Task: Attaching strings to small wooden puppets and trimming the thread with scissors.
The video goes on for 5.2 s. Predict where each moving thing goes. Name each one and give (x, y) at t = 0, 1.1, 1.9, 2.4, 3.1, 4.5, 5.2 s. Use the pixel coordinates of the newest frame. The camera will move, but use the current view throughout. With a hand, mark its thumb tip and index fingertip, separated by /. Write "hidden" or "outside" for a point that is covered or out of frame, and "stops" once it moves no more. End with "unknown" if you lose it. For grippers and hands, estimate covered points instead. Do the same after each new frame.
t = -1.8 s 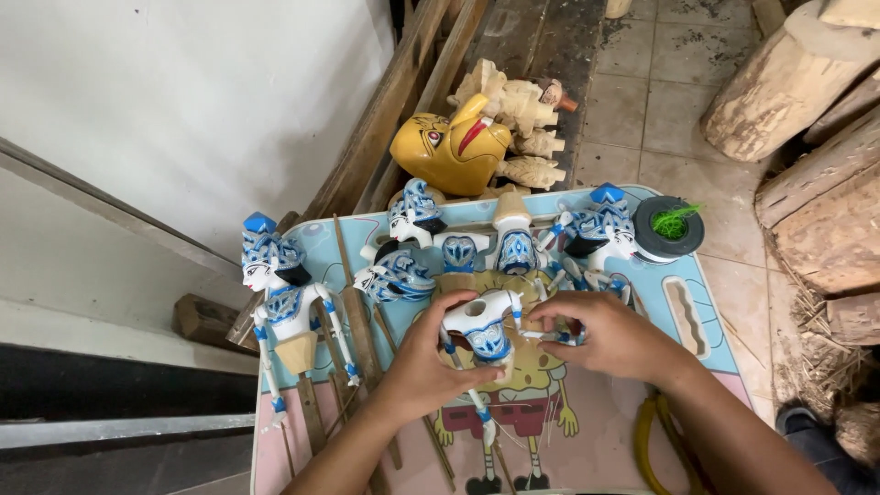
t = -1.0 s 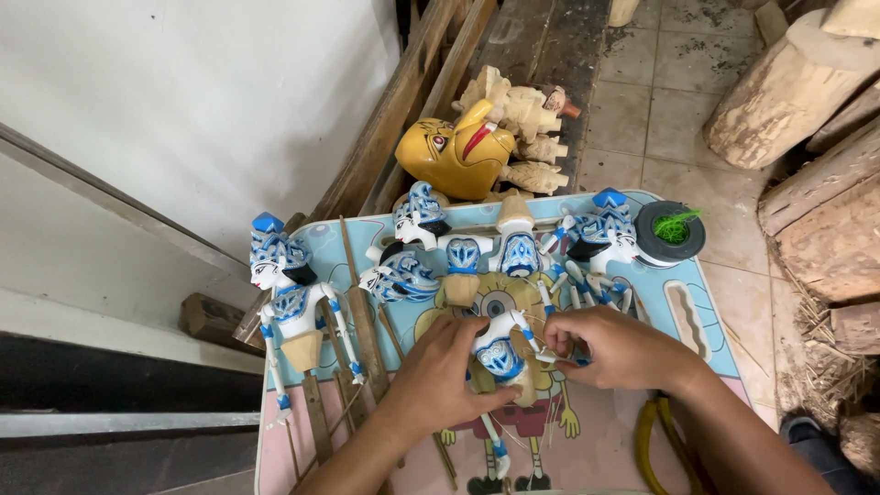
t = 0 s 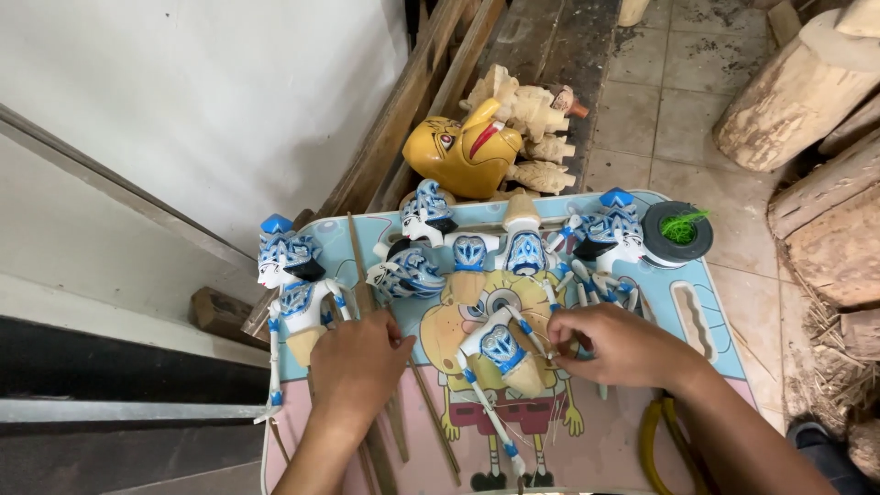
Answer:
thin wooden puppet rod: (428, 400) (431, 394) (436, 394) (459, 379) (495, 370) (490, 360) (462, 359)
left hand: (412, 337)/(395, 348) (412, 348)/(390, 349) (434, 347)/(425, 359) (449, 333)/(447, 326) (462, 344)/(465, 318) (459, 340)/(463, 320) (438, 333)/(452, 306)
right hand: (556, 368)/(554, 355) (557, 369)/(557, 358) (559, 371)/(554, 354) (562, 353)/(558, 345) (602, 280)/(595, 276) (637, 270)/(639, 274) (603, 277)/(600, 265)

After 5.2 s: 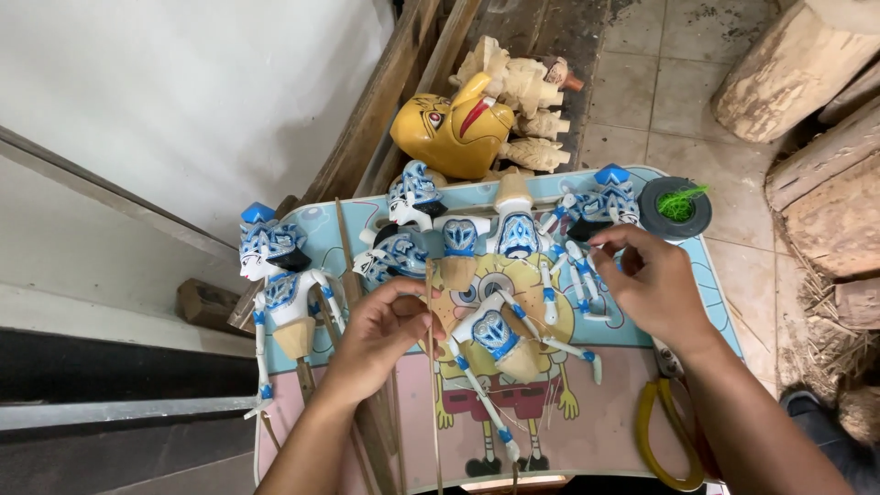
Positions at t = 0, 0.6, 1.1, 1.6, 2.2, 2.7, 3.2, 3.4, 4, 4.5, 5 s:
thin wooden puppet rod: (433, 374) (436, 374) (437, 375) (437, 377) (439, 377) (439, 377) (440, 375) (440, 376) (440, 377) (438, 380) (452, 390)
dark gray thread spool with green center: (674, 209) (674, 209) (672, 221) (694, 210) (695, 206) (739, 181) (677, 201) (673, 213) (659, 236) stops
left hand: (427, 323)/(441, 295) (433, 322)/(438, 302) (436, 324)/(439, 303) (436, 323)/(439, 303) (438, 326)/(442, 304) (440, 326)/(445, 307) (441, 326)/(447, 306) (442, 327)/(448, 307) (442, 327)/(450, 307) (444, 329)/(450, 311) (454, 337)/(456, 319)
right hand: (598, 259)/(595, 247) (715, 210)/(710, 205) (644, 257)/(725, 193) (673, 224)/(737, 174) (740, 197)/(693, 175) (768, 194)/(781, 185) (661, 204)/(725, 182) (646, 224)/(715, 187) (679, 282)/(685, 284) (668, 271)/(664, 278) (589, 293)/(582, 289)

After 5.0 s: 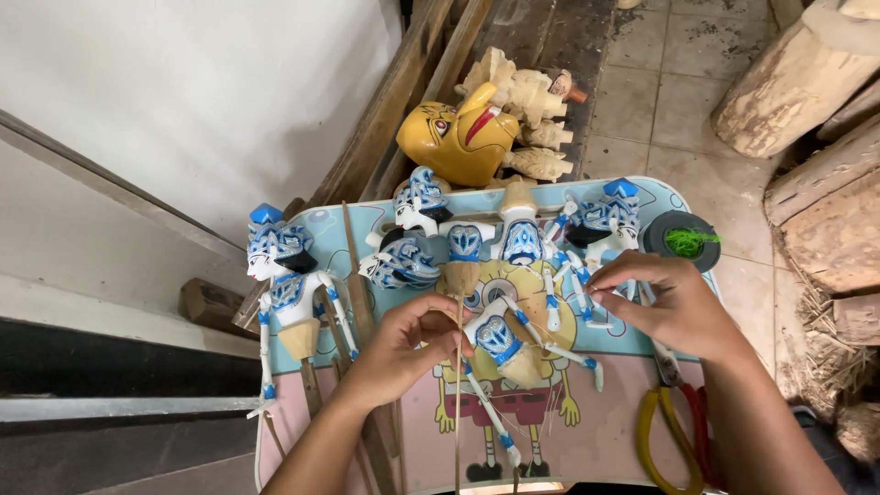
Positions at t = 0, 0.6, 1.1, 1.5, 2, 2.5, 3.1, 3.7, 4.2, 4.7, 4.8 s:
thin wooden puppet rod: (458, 393) (449, 380) (419, 370) (372, 353) (363, 346) (353, 339) (357, 332) (357, 332) (361, 335) stops
short piece of white thread: hidden hidden hidden (512, 390) (512, 390) (512, 390) (512, 390) (512, 390) (512, 390) (509, 415) (510, 415)
left hand: (461, 340)/(463, 322) (445, 330)/(459, 305) (419, 311)/(430, 295) (366, 301)/(385, 281) (361, 295)/(381, 273) (352, 287)/(376, 263) (357, 283)/(376, 259) (358, 287)/(377, 257) (362, 289)/(381, 259) stops
right hand: (595, 300)/(588, 295) (613, 273)/(592, 264) (672, 237)/(667, 269) (681, 231)/(691, 276) (623, 259)/(634, 277) (616, 258)/(615, 265) (617, 261)/(609, 268) (544, 398)/(526, 398) (534, 423)/(528, 425) stops

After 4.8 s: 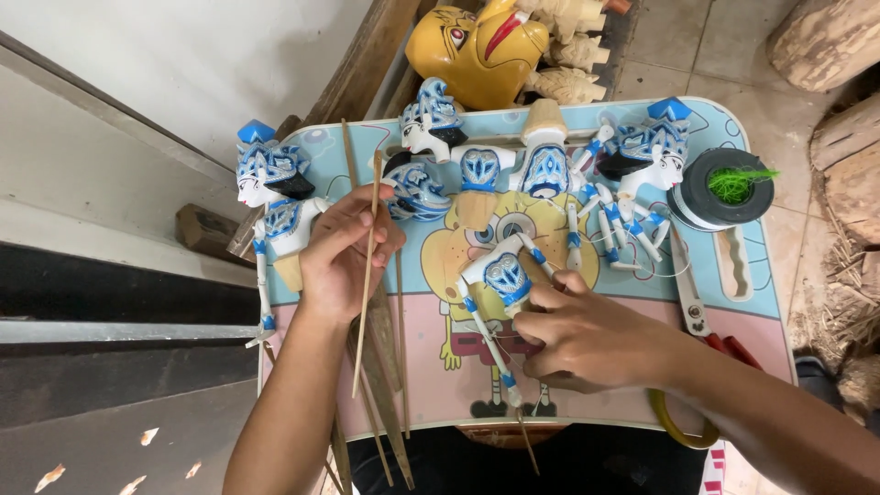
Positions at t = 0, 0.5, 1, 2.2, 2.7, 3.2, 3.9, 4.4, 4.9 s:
thin wooden puppet rod: (367, 274) (436, 314) (469, 318) (515, 269) (518, 265) (524, 285) (509, 290) (500, 286) (494, 284)
short piece of white thread: (524, 363) (577, 236) (589, 221) (595, 224) (603, 228) (608, 231) (608, 243) (597, 242) (594, 238)
left hand: (370, 221)/(392, 189) (442, 261)/(461, 230) (471, 270)/(485, 253) (574, 233)/(585, 200) (580, 231)/(594, 182) (601, 225)/(613, 200) (585, 229)/(597, 215) (571, 218)/(580, 204) (561, 214)/(569, 205)
right hand: (547, 366)/(538, 375) (581, 251)/(579, 240) (586, 231)/(582, 221) (588, 233)/(596, 219) (600, 233)/(610, 220) (591, 243)/(600, 237) (586, 258)/(589, 253) (587, 267)/(592, 262) (596, 266)/(603, 267)

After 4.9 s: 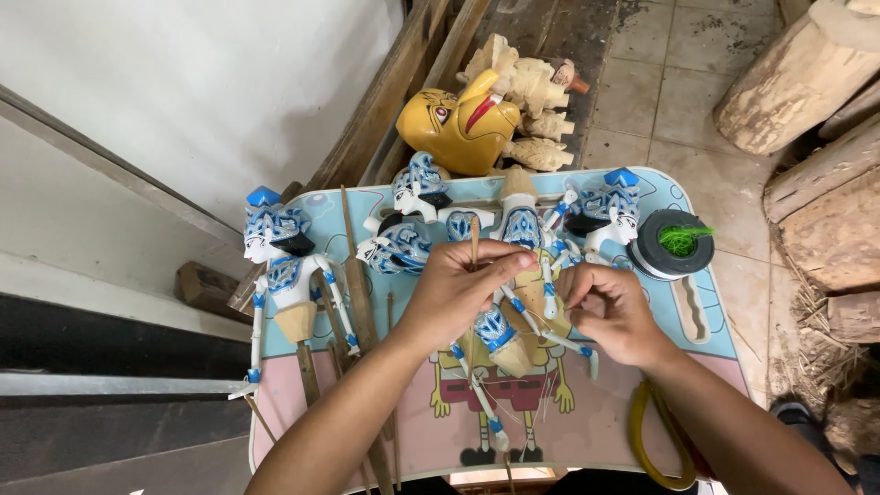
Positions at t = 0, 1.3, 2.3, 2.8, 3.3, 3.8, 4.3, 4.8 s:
thin wooden puppet rod: (473, 327) (504, 305) (513, 297) (515, 297) (517, 296) (515, 299) (496, 348) (507, 345)
short piece of white thread: (550, 285) (563, 313) (562, 309) (559, 314) (560, 312) (561, 310) (565, 278) (586, 275)
left hand: (527, 265)/(533, 258) (561, 318)/(570, 322) (561, 321)/(571, 327) (561, 319)/(566, 328) (563, 322)/(569, 326) (562, 320)/(568, 325) (528, 292)/(554, 280) (532, 300)/(562, 302)
right hand: (565, 311)/(570, 312) (569, 313)/(559, 307) (568, 305)/(552, 289) (563, 306)/(547, 302) (563, 304)/(550, 311) (564, 302)/(554, 310) (595, 267)/(582, 271) (627, 258)/(616, 254)

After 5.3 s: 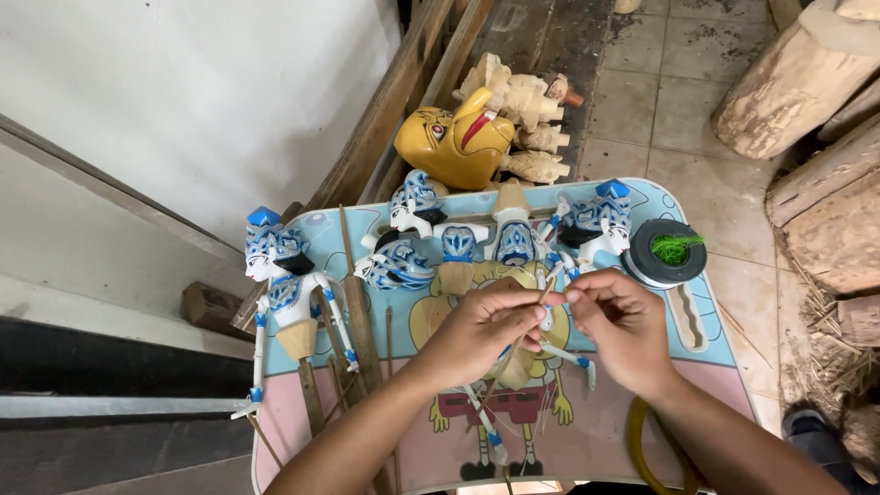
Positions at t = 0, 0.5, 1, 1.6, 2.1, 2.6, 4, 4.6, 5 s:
thin wooden puppet rod: (509, 357) (512, 367) (511, 367) (512, 370) (512, 371) (514, 371) (517, 366) (521, 391) (521, 392)
short piece of white thread: (564, 296) (565, 304) (564, 304) (562, 305) (562, 306) (561, 309) (549, 304) stops
left hand: (541, 318)/(560, 300) (547, 331)/(563, 309) (546, 331)/(564, 309) (544, 332)/(561, 308) (545, 334)/(563, 312) (546, 334)/(562, 312) (544, 328)/(560, 308) (546, 317)/(552, 280) (536, 309)/(546, 294)
right hand: (569, 296)/(566, 293) (568, 299)/(569, 292) (569, 301)/(570, 294) (567, 303)/(568, 299) (567, 303)/(569, 300) (564, 306)/(567, 305) (559, 308)/(559, 281) (552, 312)/(549, 290) (549, 318)/(548, 294)

